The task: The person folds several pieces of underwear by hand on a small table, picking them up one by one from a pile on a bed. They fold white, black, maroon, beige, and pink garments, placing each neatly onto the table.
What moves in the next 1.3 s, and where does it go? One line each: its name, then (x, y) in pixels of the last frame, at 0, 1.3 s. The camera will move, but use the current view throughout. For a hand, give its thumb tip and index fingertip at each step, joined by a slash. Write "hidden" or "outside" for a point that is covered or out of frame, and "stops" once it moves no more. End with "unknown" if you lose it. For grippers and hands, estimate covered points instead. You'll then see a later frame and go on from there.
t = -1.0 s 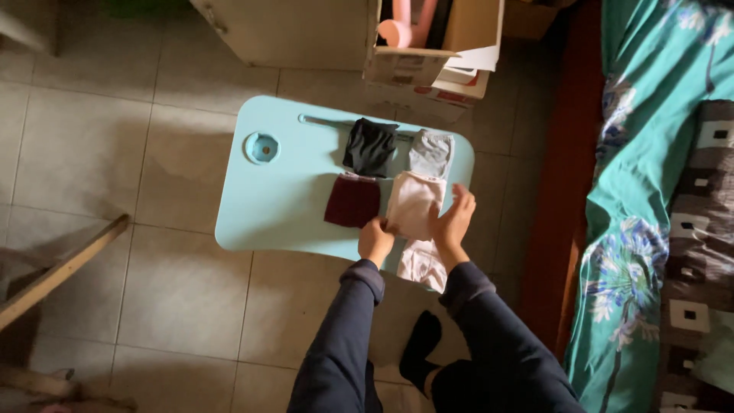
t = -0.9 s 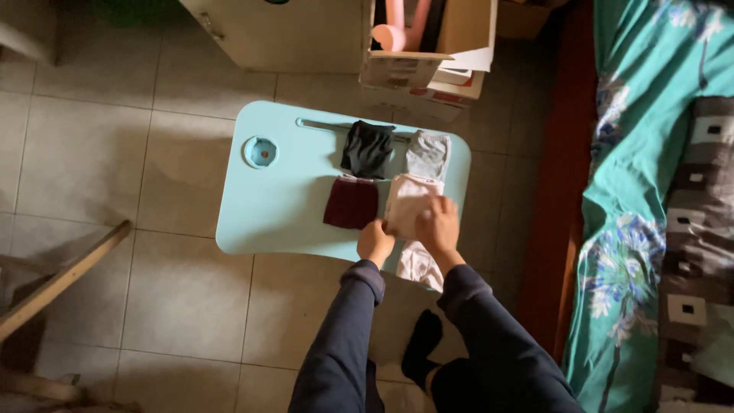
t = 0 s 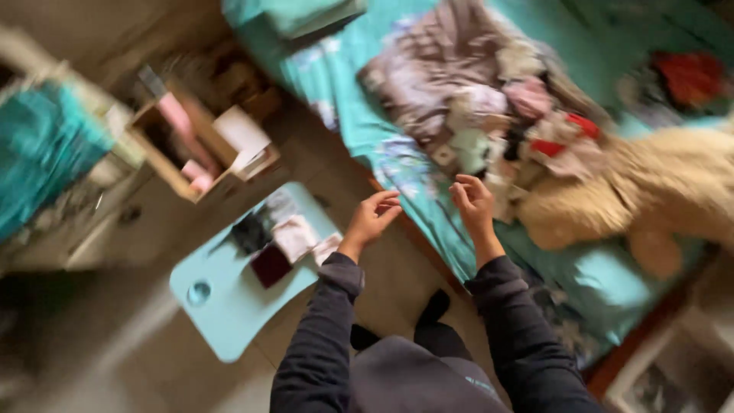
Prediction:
left hand: (401, 208)/(400, 192) (556, 139)/(555, 133)
right hand: (455, 183)/(455, 176) (566, 177)/(567, 175)

